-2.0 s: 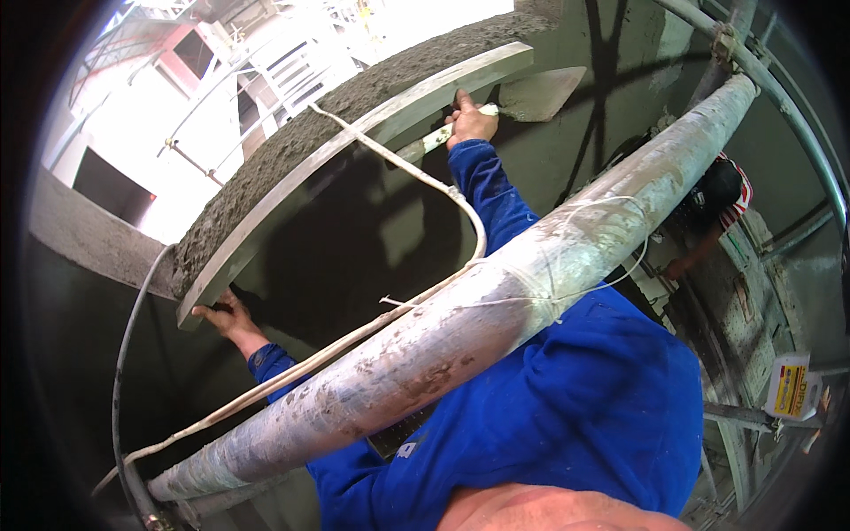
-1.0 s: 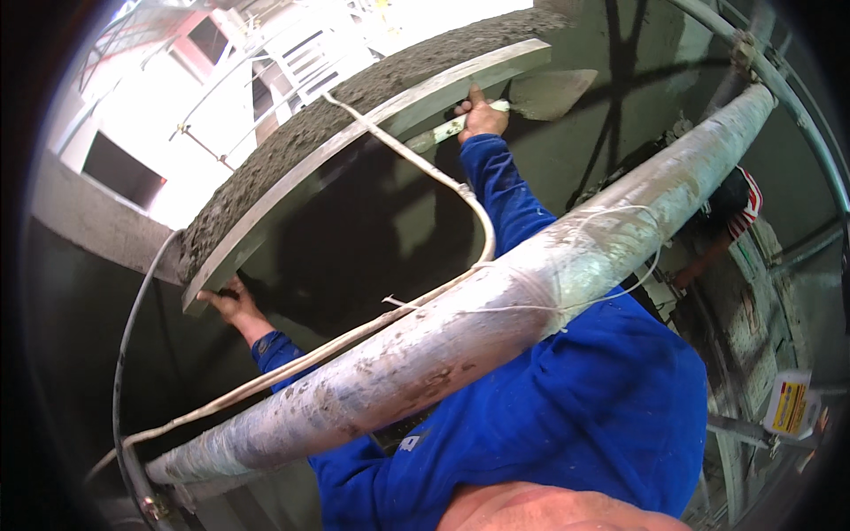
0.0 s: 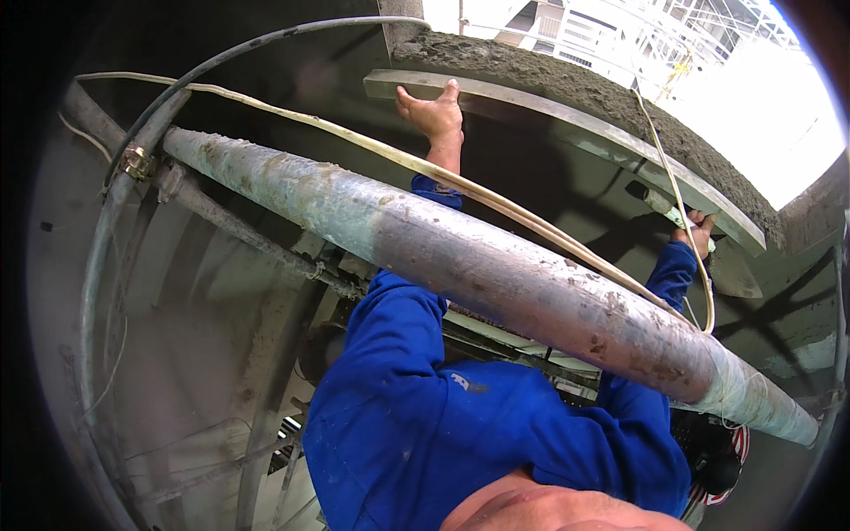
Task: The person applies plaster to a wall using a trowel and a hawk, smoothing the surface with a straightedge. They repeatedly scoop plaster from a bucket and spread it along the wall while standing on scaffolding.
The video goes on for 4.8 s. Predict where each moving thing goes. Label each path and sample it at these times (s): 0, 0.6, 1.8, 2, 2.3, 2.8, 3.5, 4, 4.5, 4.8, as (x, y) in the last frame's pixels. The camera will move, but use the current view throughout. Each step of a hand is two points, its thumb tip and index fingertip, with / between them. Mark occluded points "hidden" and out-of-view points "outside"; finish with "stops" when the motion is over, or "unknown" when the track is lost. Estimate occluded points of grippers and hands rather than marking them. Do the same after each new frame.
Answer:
long aluminium straightedge: (584, 127) (583, 121) (589, 124) (588, 124) (584, 121) (583, 121) (582, 122) (597, 128) (616, 137) (619, 137)
left hand: (453, 83)/(399, 90) (457, 76)/(400, 80) (505, 107)/(424, 68) (505, 112)/(429, 64) (504, 110)/(433, 72) (503, 110)/(446, 77) (502, 109)/(441, 74) (498, 107)/(445, 75) (491, 103)/(441, 73) (491, 103)/(440, 73)

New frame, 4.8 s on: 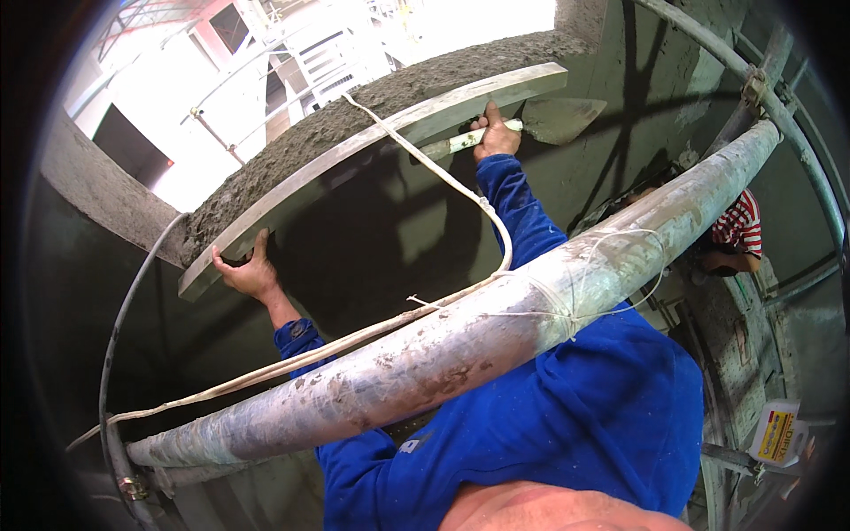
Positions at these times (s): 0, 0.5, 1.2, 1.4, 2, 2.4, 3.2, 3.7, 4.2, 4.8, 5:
long aluminium straightedge: (363, 142) (365, 140) (349, 156) (341, 162) (342, 155) (355, 148) (349, 153) (357, 147) (352, 150) stops
pointed trowel with a pale handle: (523, 126) (522, 126) (525, 126) (528, 122) (559, 134) (620, 82) (604, 95) (584, 53) (556, 49) (561, 53) (555, 51)
left hand: (263, 228)/(217, 246) (262, 229)/(216, 246) (291, 219)/(231, 253) (308, 201)/(236, 248) stops
right hand: (489, 104)/(498, 113) (490, 103)/(494, 113) (494, 106)/(494, 115) (497, 105)/(495, 114) (528, 127)/(532, 138) (622, 121)/(624, 118) (629, 112)/(632, 100) (609, 59)/(602, 50) (573, 42)/(573, 34) (577, 52)/(579, 45) (571, 52)/(572, 43)

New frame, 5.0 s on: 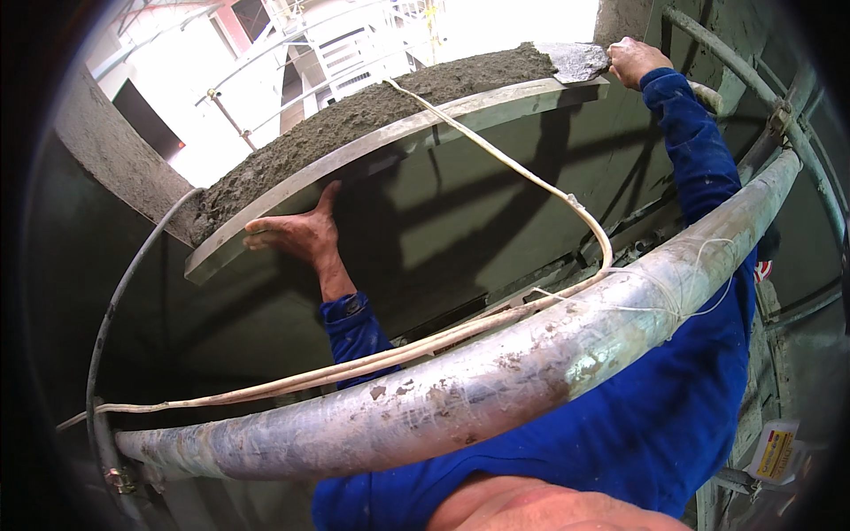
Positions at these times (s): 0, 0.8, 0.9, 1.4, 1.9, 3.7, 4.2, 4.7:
long aluminium straightedge: (385, 139) (378, 142) (377, 142) (373, 143) (366, 148) hidden hidden (398, 129)
pointed trowel with a pale handle: (600, 64) (557, 74) (555, 72) (557, 74) (507, 81) (634, 381) (657, 426) (638, 349)
right hand: (617, 67)/(617, 58) (574, 72)/(575, 60) (572, 70)/(573, 58) (576, 70)/(577, 59) (522, 81)/(528, 69) (637, 411)/(646, 400) (657, 433)/(650, 442) (645, 368)/(644, 375)

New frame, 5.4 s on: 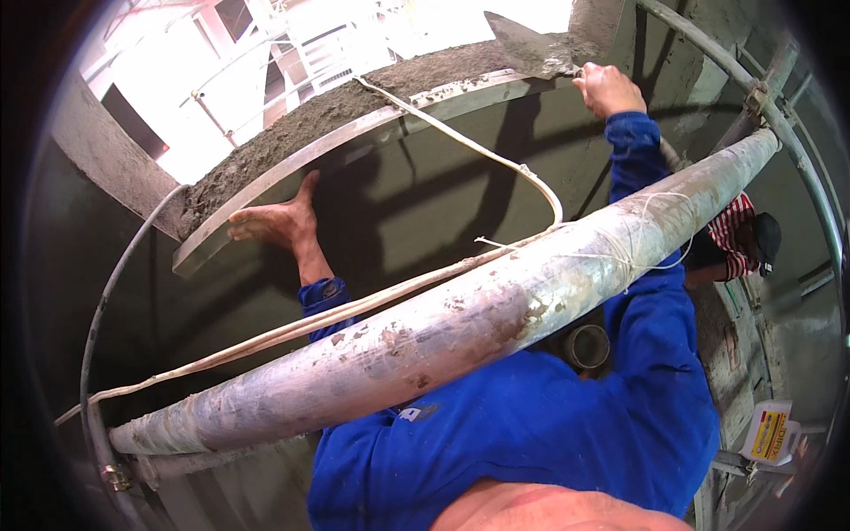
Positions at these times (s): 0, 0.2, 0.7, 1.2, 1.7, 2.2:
long aluminium straightedge: (356, 131) (358, 131) (355, 131) (347, 136) (340, 142) (337, 144)
pointed trowel with a pale handle: (563, 66) (573, 64) (505, 59) (479, 68) (440, 71) (406, 91)
right hand: (579, 80)/(591, 78) (585, 68)/(594, 64) (524, 59)/(531, 50) (494, 71)/(504, 61) (450, 72)/(459, 62) (422, 89)/(434, 77)

